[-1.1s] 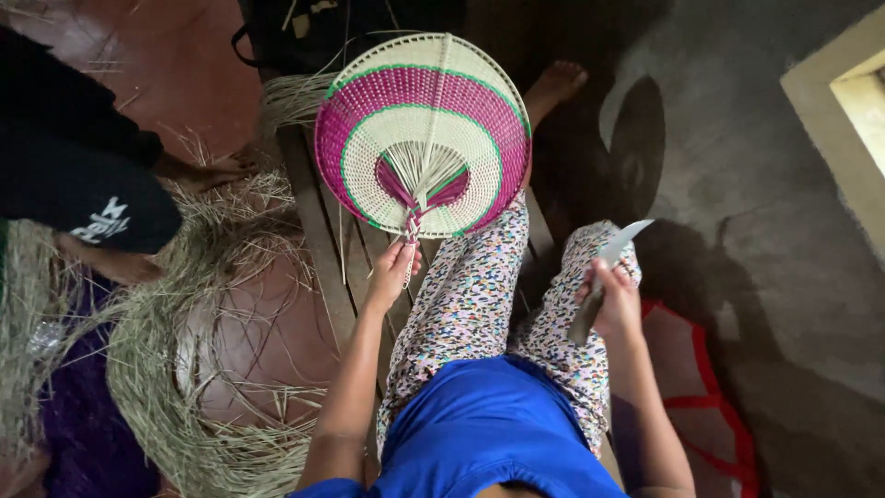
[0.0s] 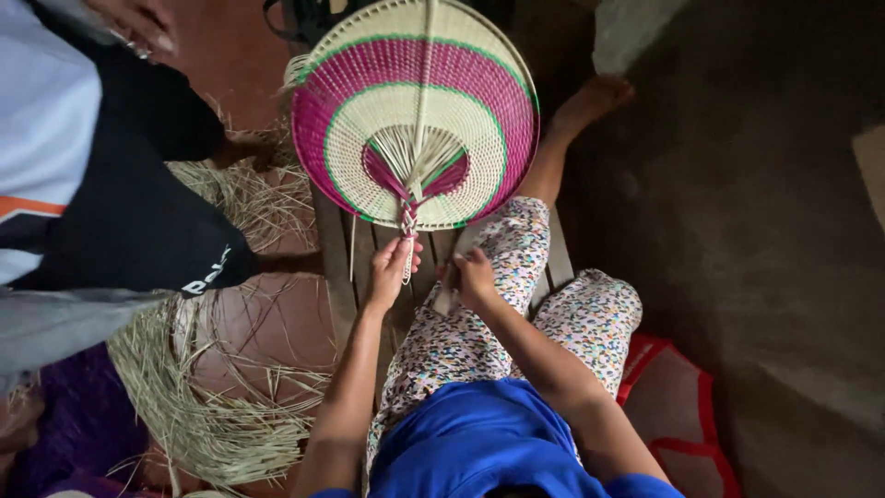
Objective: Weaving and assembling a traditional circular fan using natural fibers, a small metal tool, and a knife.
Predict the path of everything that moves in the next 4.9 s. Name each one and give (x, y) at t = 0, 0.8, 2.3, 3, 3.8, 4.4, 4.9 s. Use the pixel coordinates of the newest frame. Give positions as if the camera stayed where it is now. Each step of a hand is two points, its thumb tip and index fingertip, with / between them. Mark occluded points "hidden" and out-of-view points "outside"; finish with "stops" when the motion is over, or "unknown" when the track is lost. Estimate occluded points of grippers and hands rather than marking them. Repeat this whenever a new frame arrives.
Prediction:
round woven fan with magenta band: (415, 113) (424, 99) (663, 264) outside (633, 208) (631, 162) (460, 71)
knife with wooden handle: (452, 274) hidden (389, 235) (355, 162) (414, 172) (419, 180) (419, 180)
left hand: (407, 242)/(416, 236) (415, 225)/(422, 219) (400, 255)/(400, 267) (357, 180)/(342, 183) (433, 210)/(414, 206) (481, 343)/(459, 331) (467, 195)/(471, 199)
right hand: (447, 253)/(451, 248) (428, 248)/(447, 234) (774, 242)/(802, 275) (799, 207)/(782, 173) (653, 257)/(661, 252) (654, 233)/(663, 221) (455, 233)/(455, 217)

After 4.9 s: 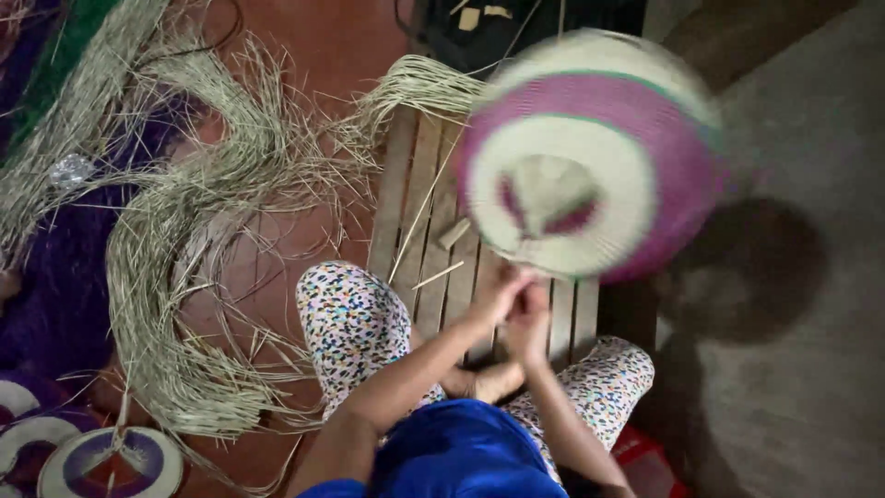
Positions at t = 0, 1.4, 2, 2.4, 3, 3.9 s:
round woven fan with magenta band: (588, 155) (391, 212) stops
long thin bamboo strip: (434, 184) (479, 138) (485, 92) (495, 99) (495, 96) (514, 106)
long thin bamboo strip: (556, 175) (556, 175) (556, 175) (578, 120) (582, 99) (583, 90)
left hand: (539, 267)/(537, 268) (437, 219)/(422, 213) (398, 198)/(403, 200) (423, 183)/(424, 189) (443, 182)/(439, 182) (465, 214)/(471, 206)
right hand: (509, 296)/(516, 280) (481, 358)/(496, 345) (502, 320)/(509, 317) (544, 247)/(547, 246) (546, 217)/(548, 223) (550, 223)/(552, 222)

